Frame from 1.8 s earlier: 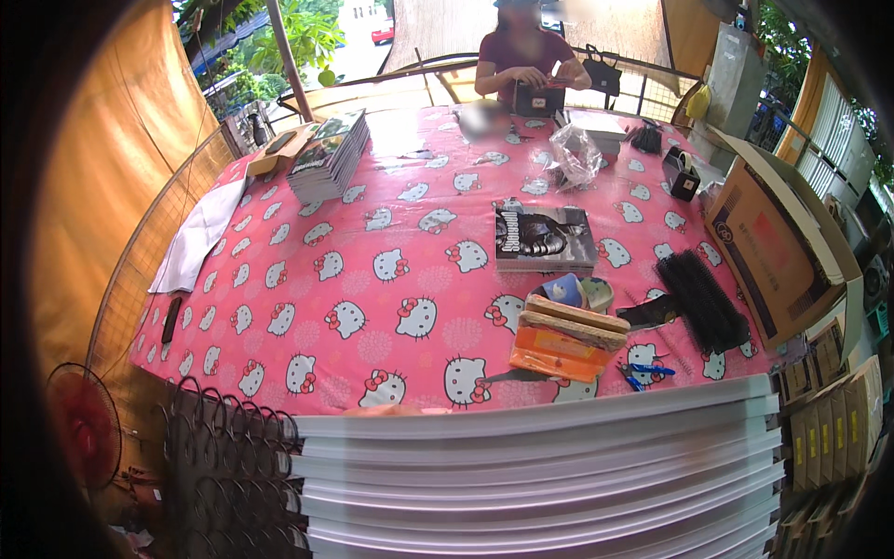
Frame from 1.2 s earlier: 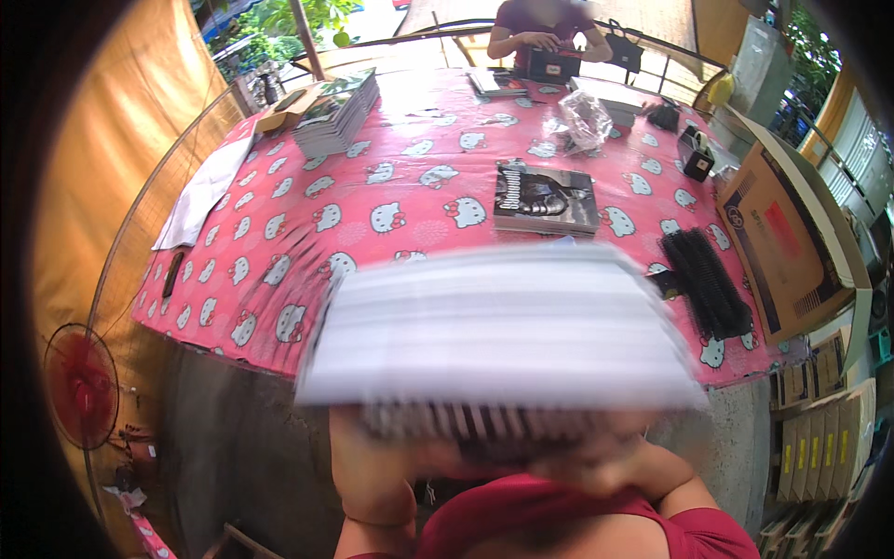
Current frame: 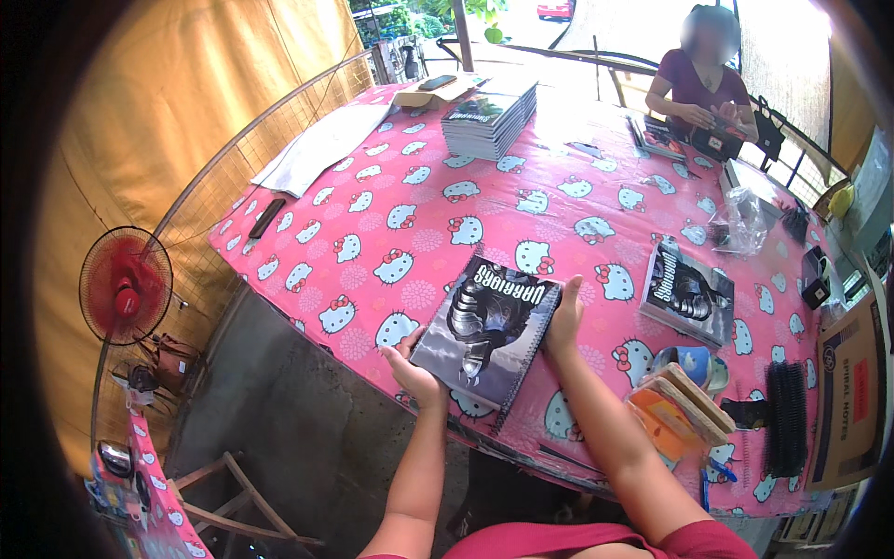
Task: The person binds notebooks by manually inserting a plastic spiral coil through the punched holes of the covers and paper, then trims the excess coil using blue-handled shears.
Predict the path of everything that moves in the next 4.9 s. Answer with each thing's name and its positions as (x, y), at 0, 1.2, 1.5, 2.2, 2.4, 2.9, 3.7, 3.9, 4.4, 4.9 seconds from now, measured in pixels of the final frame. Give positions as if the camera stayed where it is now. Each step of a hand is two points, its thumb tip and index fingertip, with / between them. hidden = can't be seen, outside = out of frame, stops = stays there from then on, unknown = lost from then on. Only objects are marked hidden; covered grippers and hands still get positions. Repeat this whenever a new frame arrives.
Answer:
stack of spiral-bound Warriors notebooks: (486, 333) (542, 362) stops
Warriors notebook with black cover: (690, 289) (693, 291) (710, 296) (651, 407) (638, 400) (667, 414) (664, 414) (664, 413) (656, 410) (656, 411)
black plastic spiral coil: hidden hidden hidden (767, 449) (767, 449) (759, 436) (753, 471) (750, 467) (747, 461) (746, 460)
wooden notebook holder with orange base: (677, 415) (635, 427) (644, 426) (618, 429) stops
left hand: (378, 347)/(418, 329) (640, 436)/(663, 399) (651, 432)/(673, 392) (637, 404)/(622, 354) (627, 411)/(590, 354) (702, 444)/(722, 405) (709, 450)/(712, 433) (711, 445)/(711, 429) (697, 440)/(709, 432) (697, 442)/(711, 432)
right hand: (579, 276)/(541, 292) (727, 295)/(732, 296) (726, 314)/(744, 312) (669, 450)/(687, 427) (634, 471)/(686, 418) (736, 419)/(740, 402) (725, 454)/(727, 444) (720, 450)/(723, 439) (712, 445)/(725, 434) (716, 440)/(724, 436)

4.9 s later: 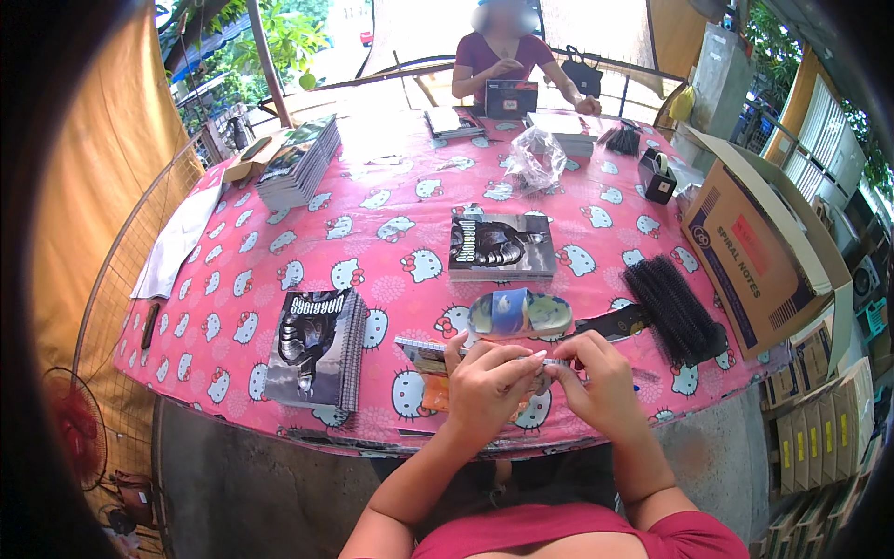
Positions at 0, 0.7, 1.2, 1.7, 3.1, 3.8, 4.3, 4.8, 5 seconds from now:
Warriors notebook with black cover: (464, 359) (477, 362) (481, 363) (473, 358) (565, 490) (518, 444) (451, 356) (450, 353) (422, 341)
black plastic spiral coil: (601, 368) (600, 384) (561, 371) (532, 357) (764, 478) (532, 403) (512, 350) (511, 351) (432, 358)
blue slide slipper: (520, 313) (521, 305) (562, 320) (564, 296) (506, 318) stops
blue-handled shears: (618, 394) (618, 394) (618, 394) (618, 394) hidden hidden (546, 424) (537, 441) (528, 419)
left hand: (534, 371)/(542, 356) (519, 376)/(506, 357) (507, 367)/(491, 346) (464, 360)/(447, 338) outside (420, 446)/(321, 431) (507, 405)/(502, 391) (485, 412)/(490, 407) (429, 381)/(408, 386)
right hand: (553, 362)/(560, 355) (553, 328)/(557, 306) (568, 331)/(565, 296) (527, 323)/(522, 298) (598, 390)/(612, 359) (616, 389)/(627, 365) (548, 440)/(554, 404) (544, 429)/(526, 435) (534, 426)/(524, 408)

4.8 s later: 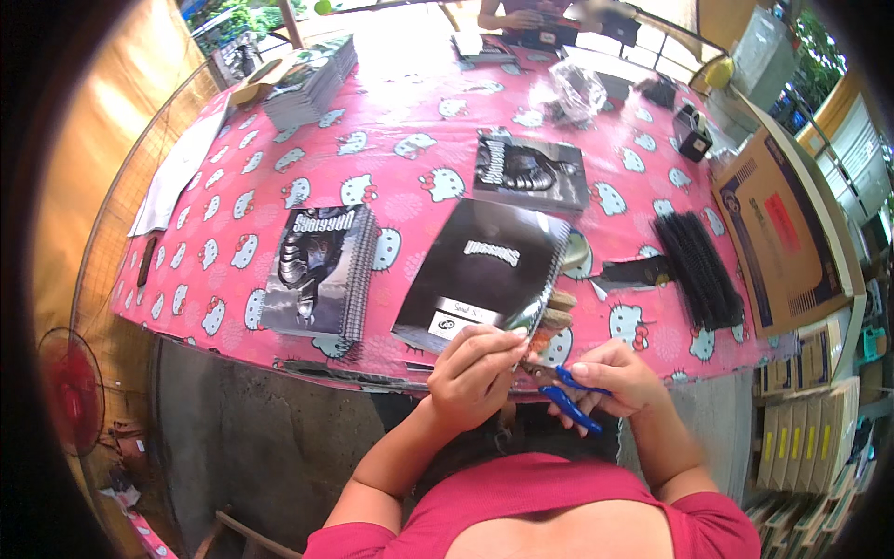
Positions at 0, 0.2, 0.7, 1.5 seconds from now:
Warriors notebook with black cover: (482, 279) (454, 262) (321, 270) (316, 263)
Warriors notebook with black cover: (529, 170) (529, 170) (529, 170) (556, 276)
black plastic spiral coil: (550, 284) (466, 282) (365, 274) (358, 267)
blue-handled shears: (566, 390) (557, 363) (622, 320) hidden
left hand: (513, 351)/(522, 347) (455, 310)/(432, 315) (257, 298)/(259, 308) (468, 249)/(463, 221)
right hand: (576, 377)/(552, 382) (563, 372)/(552, 350) (617, 237)/(627, 228) (607, 295)/(618, 271)

